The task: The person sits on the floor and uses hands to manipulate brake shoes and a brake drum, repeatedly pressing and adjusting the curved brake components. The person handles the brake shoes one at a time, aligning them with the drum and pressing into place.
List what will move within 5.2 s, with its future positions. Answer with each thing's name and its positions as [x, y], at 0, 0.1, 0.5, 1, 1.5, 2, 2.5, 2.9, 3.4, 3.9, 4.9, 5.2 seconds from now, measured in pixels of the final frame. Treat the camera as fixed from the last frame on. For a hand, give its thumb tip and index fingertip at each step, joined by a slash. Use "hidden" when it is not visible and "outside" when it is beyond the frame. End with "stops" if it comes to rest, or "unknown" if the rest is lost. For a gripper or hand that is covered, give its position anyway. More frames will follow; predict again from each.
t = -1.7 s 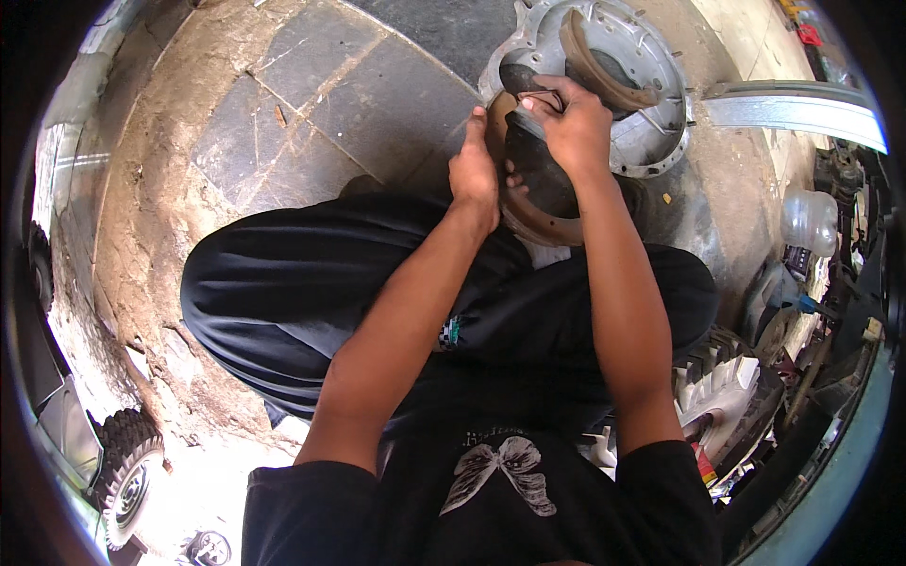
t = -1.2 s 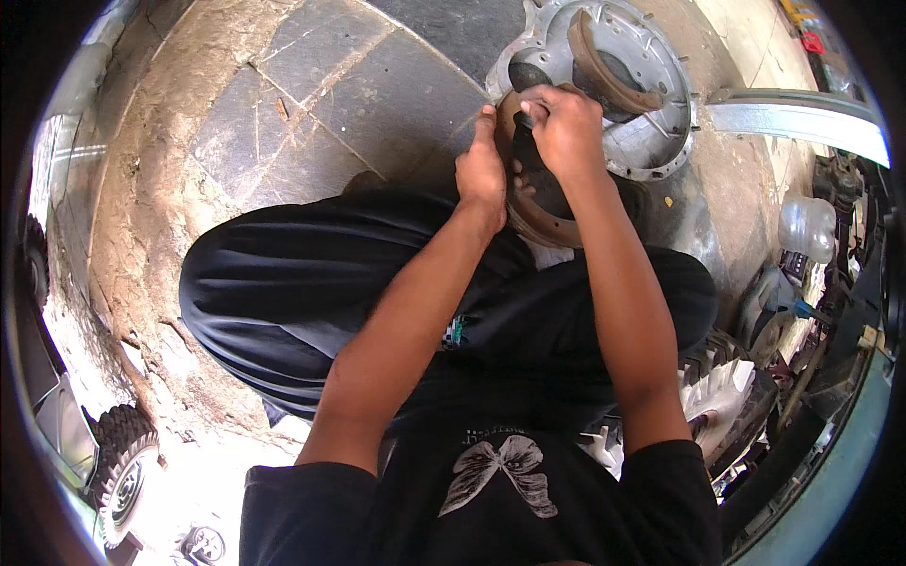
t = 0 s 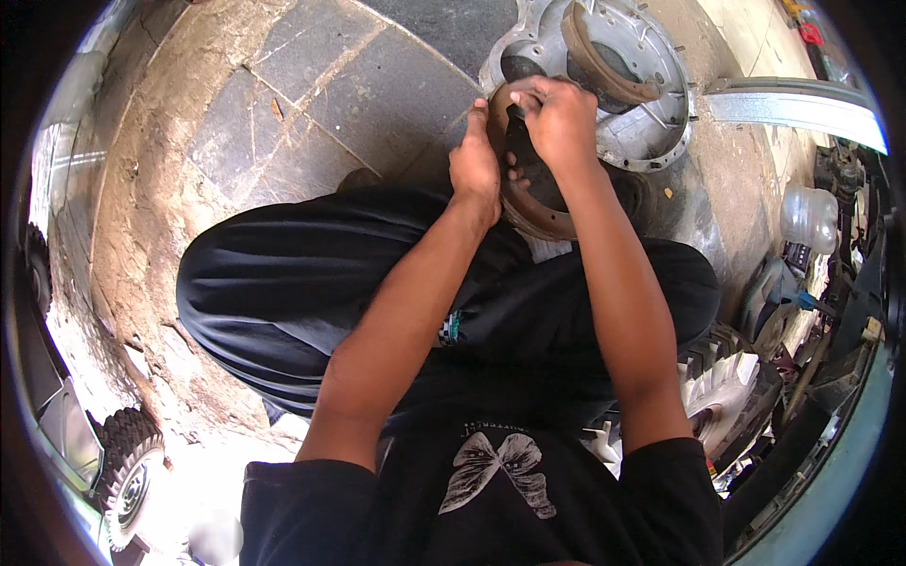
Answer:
folded piece of sandpaper: [532, 96] [532, 107] [529, 91] [531, 104] [532, 105] [531, 96] [529, 92] [523, 113] [521, 101] [522, 94] [533, 124] [606, 123]
right hand: [519, 94]/[522, 93] [518, 97]/[520, 96] [514, 93]/[517, 89] [516, 95]/[517, 94] [517, 100]/[523, 93] [516, 96]/[520, 92] [509, 96]/[516, 93] [511, 102]/[515, 101] [510, 100]/[512, 97] [512, 99]/[512, 96] [523, 121]/[527, 113] [603, 115]/[588, 106]

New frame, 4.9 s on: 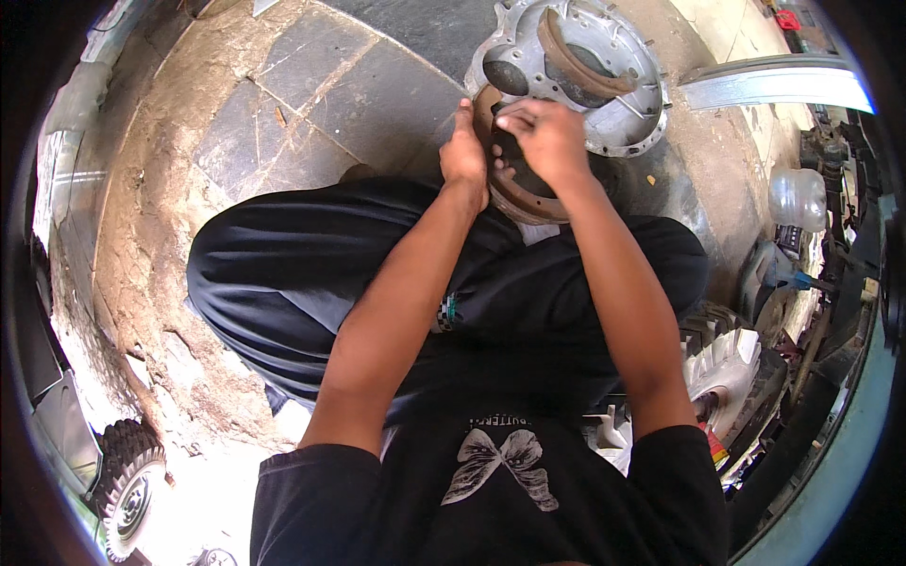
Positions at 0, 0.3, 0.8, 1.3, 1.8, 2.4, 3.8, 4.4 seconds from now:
rusty curved brake shoe: [498, 183] [494, 180] [494, 170] [496, 165] [494, 165] [495, 164] [501, 174] [503, 174]
folded piece of sandpaper: [515, 117] [580, 108] [542, 99] [520, 113] [520, 111] [517, 117] [532, 113] [530, 113]
left hand: [464, 100]/[495, 125] [465, 104]/[483, 119] [480, 104]/[489, 105] [489, 106]/[501, 109] [498, 110]/[500, 115] [489, 103]/[502, 113] [519, 126]/[512, 107] [518, 129]/[507, 110]
right hand: [506, 116]/[510, 109] [575, 99]/[563, 94] [555, 91]/[529, 88] [516, 108]/[510, 108] stops

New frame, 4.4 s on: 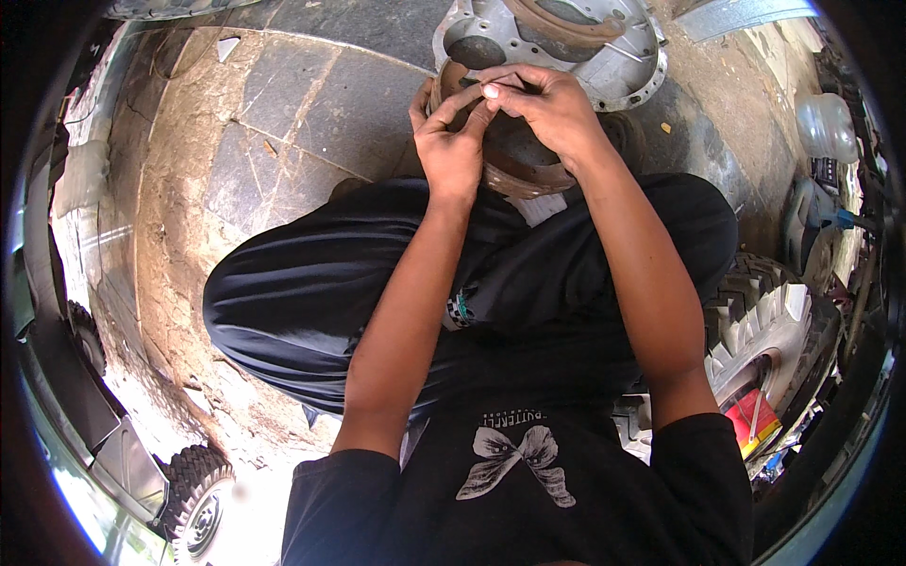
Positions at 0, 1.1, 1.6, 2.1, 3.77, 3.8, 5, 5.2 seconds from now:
folded piece of sandpaper: [503, 86] [502, 86] [485, 80] [477, 79] [486, 80] [485, 79] [472, 77] [479, 69]
left hand: [494, 107]/[478, 89] [428, 102]/[440, 90] [427, 97]/[437, 91] [427, 101]/[441, 99] [432, 106]/[441, 101] stops
right hand: [485, 92]/[483, 84] [491, 92]/[489, 81] [470, 87]/[469, 71] [465, 88]/[465, 79] [469, 88]/[472, 76] [468, 87]/[471, 75] [463, 86]/[461, 78] [455, 81]/[460, 70]

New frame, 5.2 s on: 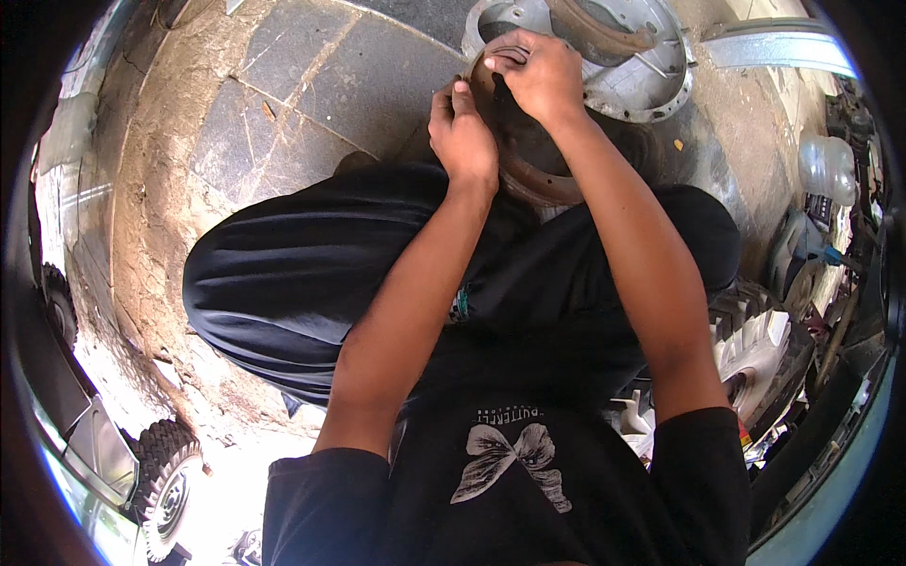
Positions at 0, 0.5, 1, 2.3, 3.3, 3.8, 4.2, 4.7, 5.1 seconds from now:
rusty curved brake shoe: [507, 158] [510, 158] [509, 161] [508, 162] [491, 155] [421, 124] [437, 126] [433, 122] [448, 112]
folded piece of sandpaper: [508, 57] [523, 53] [559, 36] [516, 50] [542, 35] [611, 10] [635, 32] [616, 6] [616, 8]
left hand: [455, 87]/[463, 86] [456, 84]/[464, 86] [457, 86]/[464, 85] [458, 86]/[467, 88] [469, 77]/[478, 87] [326, 40]/[362, 20] [272, 75]/[308, 42] [352, 104]/[247, 36] [321, 101]/outside
right hand: [481, 65]/[488, 55] [494, 64]/[497, 54] [529, 45]/[534, 39] [498, 55]/[502, 48] [518, 36]/[525, 31] outside [647, 24]/outside [620, 2]/outside [626, 1]/outside

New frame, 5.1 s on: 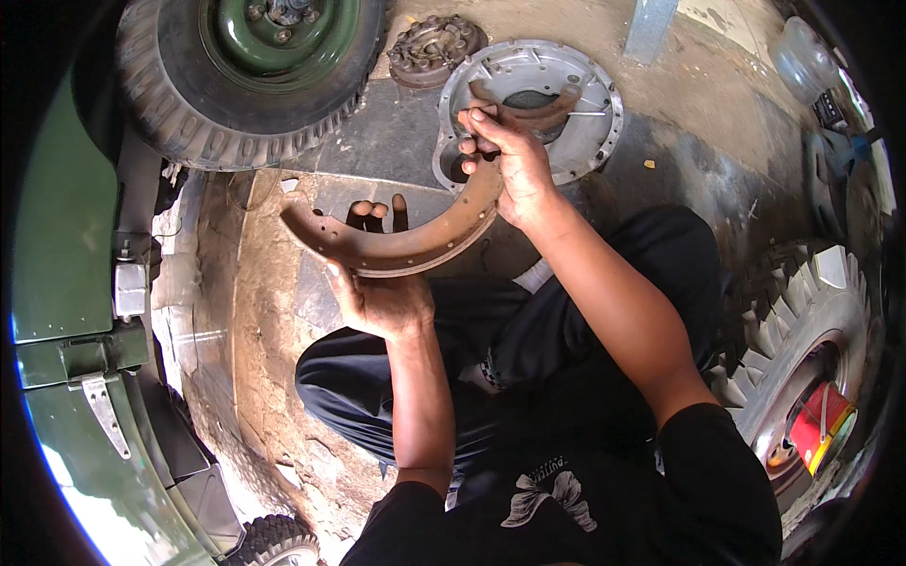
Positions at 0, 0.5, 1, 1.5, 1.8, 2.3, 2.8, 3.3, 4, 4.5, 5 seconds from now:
rusty curved brake shoe: [398, 250] [403, 238] [418, 216] [453, 252] [467, 247] [483, 244] stops
folded piece of sandpaper: [478, 119] [472, 104] [488, 126] [522, 110] [517, 121] [519, 129] [513, 131] [497, 133] [470, 171] [466, 165] [468, 178]
left hand: [329, 267]/[326, 210] [314, 247]/[330, 200] [352, 221]/[374, 178] [401, 225]/[425, 211] [418, 223]/[442, 203] [432, 214]/[461, 202] [437, 222]/[467, 212] [433, 224]/[463, 215] [442, 225]/[478, 220] stops
right hand: [475, 112]/[470, 109] [478, 100]/[466, 97] [461, 123]/[460, 117] [501, 108]/[498, 102] [503, 116]/[498, 109] [505, 118]/[505, 112] [497, 122]/[498, 115] [474, 137]/[476, 134] [462, 178]/[459, 168] [459, 173]/[459, 169] [459, 181]/[459, 179]

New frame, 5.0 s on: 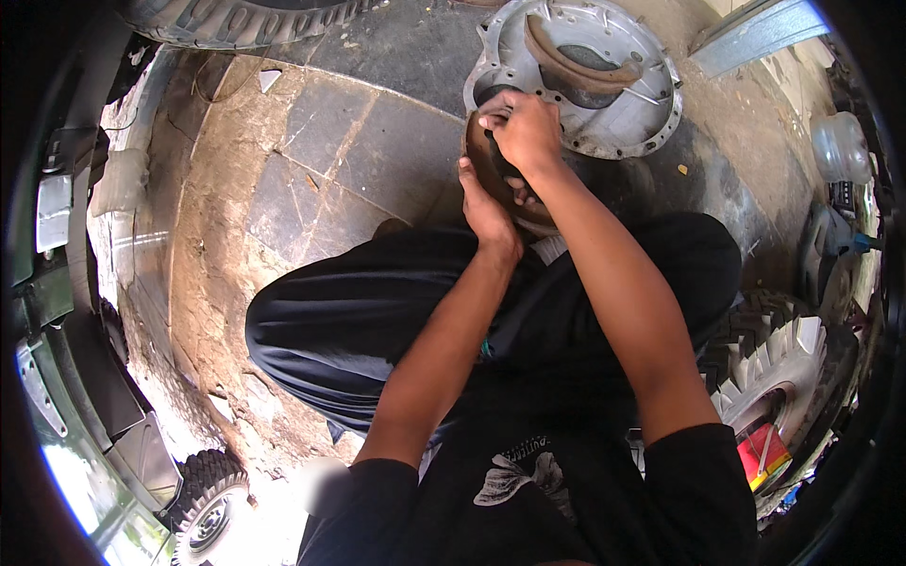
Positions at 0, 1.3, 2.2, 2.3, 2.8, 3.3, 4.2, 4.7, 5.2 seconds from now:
rusty curved brake shoe: [500, 194] [458, 202] [465, 189] [473, 214] [469, 222] [476, 222] [443, 205] [495, 193] [494, 192]
folded piece of sandpaper: [495, 115] [633, 95] [643, 102] [643, 102] [603, 115] [613, 113] [585, 112] [600, 108] [500, 118]
left hand: [455, 161]/[497, 161] [389, 158]/[448, 163] [364, 176]/[409, 86] [331, 190]/[390, 99] [310, 174]/[356, 113] [317, 184]/[387, 113] [376, 158]/[430, 167] [449, 148]/[495, 157] [445, 167]/[500, 166]
right hand: [484, 116]/[485, 113] [596, 92]/[604, 78] [644, 98]/[631, 81] [637, 95]/[628, 82] [604, 107]/[599, 98] [612, 106]/[608, 97] [564, 103]/[561, 92] [580, 98]/[577, 90] [489, 122]/[493, 109]

